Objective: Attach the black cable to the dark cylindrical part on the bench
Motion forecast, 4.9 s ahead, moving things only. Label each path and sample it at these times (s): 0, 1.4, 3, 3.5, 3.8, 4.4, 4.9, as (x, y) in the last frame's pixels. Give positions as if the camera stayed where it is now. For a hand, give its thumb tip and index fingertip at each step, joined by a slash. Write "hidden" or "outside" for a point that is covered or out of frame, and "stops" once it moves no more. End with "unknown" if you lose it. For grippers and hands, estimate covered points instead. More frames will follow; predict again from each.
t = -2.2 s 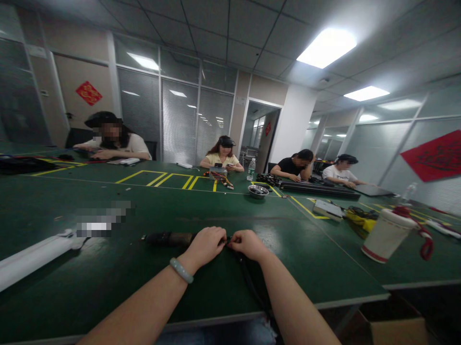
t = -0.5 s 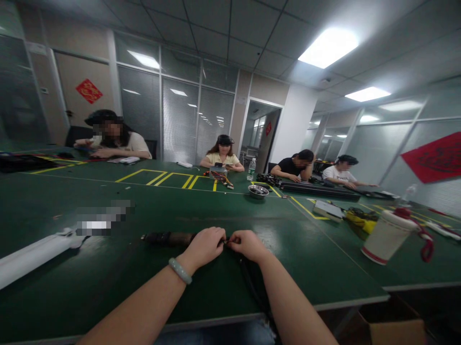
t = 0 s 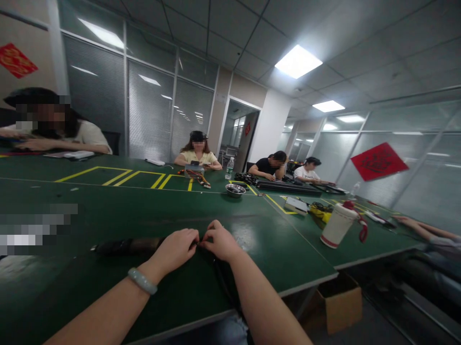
dark cylindrical electric screwdriver: (148, 245) (301, 233) hidden hidden hidden (145, 237) (145, 236)
black cable: (225, 282) (310, 314) hidden hidden hidden (219, 270) (231, 277)
left hand: (193, 246)/(197, 245) (200, 249)/(205, 238) (197, 251)/(202, 242) (195, 252)/(200, 244) (194, 238)/(196, 221) (182, 224)/(185, 221) (191, 240)/(193, 227)
right hand: (202, 245)/(204, 243) (327, 254)/(328, 261) unknown

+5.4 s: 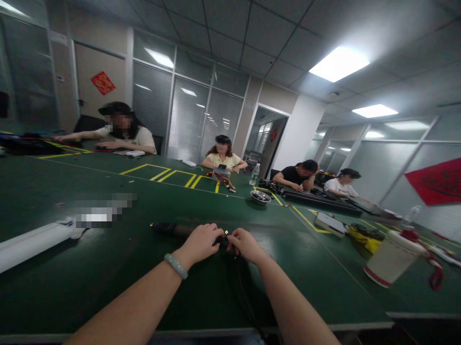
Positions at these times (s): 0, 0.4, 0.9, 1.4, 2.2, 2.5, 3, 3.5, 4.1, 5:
black cable: (243, 287) (249, 300) (246, 295) stops
right hand: (229, 238)/(230, 240) (234, 246)/(235, 246) stops

